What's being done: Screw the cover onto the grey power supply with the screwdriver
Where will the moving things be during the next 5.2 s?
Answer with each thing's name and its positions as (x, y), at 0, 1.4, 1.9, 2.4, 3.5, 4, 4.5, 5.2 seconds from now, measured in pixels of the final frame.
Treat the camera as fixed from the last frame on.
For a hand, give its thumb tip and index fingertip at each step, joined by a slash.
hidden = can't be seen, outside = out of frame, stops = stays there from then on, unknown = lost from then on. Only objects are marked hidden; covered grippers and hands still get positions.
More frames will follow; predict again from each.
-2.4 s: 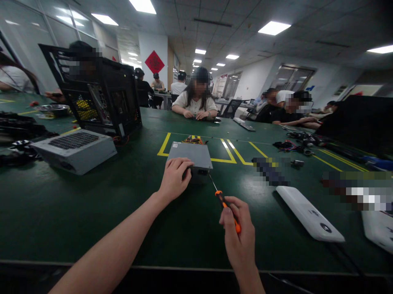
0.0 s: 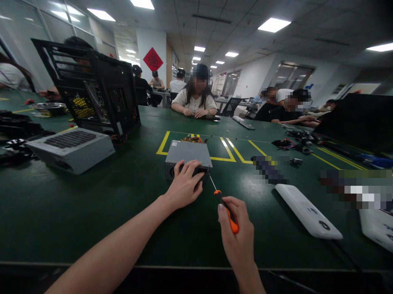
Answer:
orange and black screwdriver: (222, 202) (222, 202) (222, 203) (223, 202) (222, 205) (209, 201) stops
left hand: (201, 182)/(206, 175) (200, 182)/(208, 175) (200, 182)/(209, 174) (200, 182)/(208, 174) (194, 176)/(202, 172) (189, 171)/(196, 168) (189, 172)/(194, 172) (189, 172)/(194, 174)
right hand: (222, 209)/(222, 200) (217, 211)/(217, 205) (218, 210)/(217, 204) (224, 207)/(224, 201) (220, 211)/(221, 204) (207, 208)/(208, 200) (207, 210)/(206, 203) (208, 213)/(203, 206)

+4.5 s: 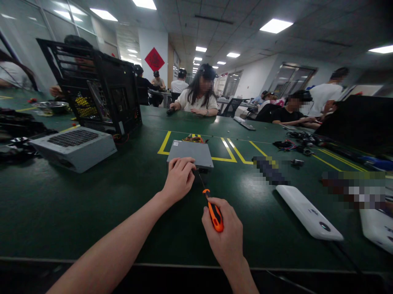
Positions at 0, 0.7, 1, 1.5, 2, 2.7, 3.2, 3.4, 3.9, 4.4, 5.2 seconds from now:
right hand: (209, 210)/(208, 202) (209, 213)/(204, 205) (209, 207)/(211, 201) (206, 208)/(203, 203) (204, 209)/(200, 206) (205, 209)/(202, 203) (207, 206)/(207, 195) (204, 209)/(200, 204) (205, 206)/(207, 196) (204, 207)/(206, 198) (212, 216)/(205, 207)

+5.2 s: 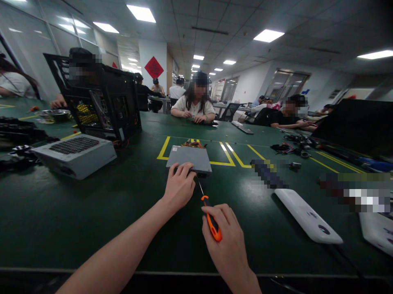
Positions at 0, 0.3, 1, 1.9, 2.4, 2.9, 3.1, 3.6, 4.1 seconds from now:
orange and black screwdriver: (208, 208) (232, 203) (261, 169) stops
grey power supply with colored cables: (189, 165) (189, 165) (189, 165) (140, 184) (110, 186) (113, 187) (116, 187) (113, 188) (92, 194)
left hand: (192, 178)/(197, 177) (192, 179)/(196, 177) (195, 180)/(201, 182) (146, 207)/(156, 196) (120, 208)/(132, 196) (121, 207)/(133, 194) (126, 207)/(140, 194) (155, 238)/(156, 227) (148, 245)/(166, 235)
right hand: (211, 221)/(204, 212) (228, 209)/(227, 202) unknown

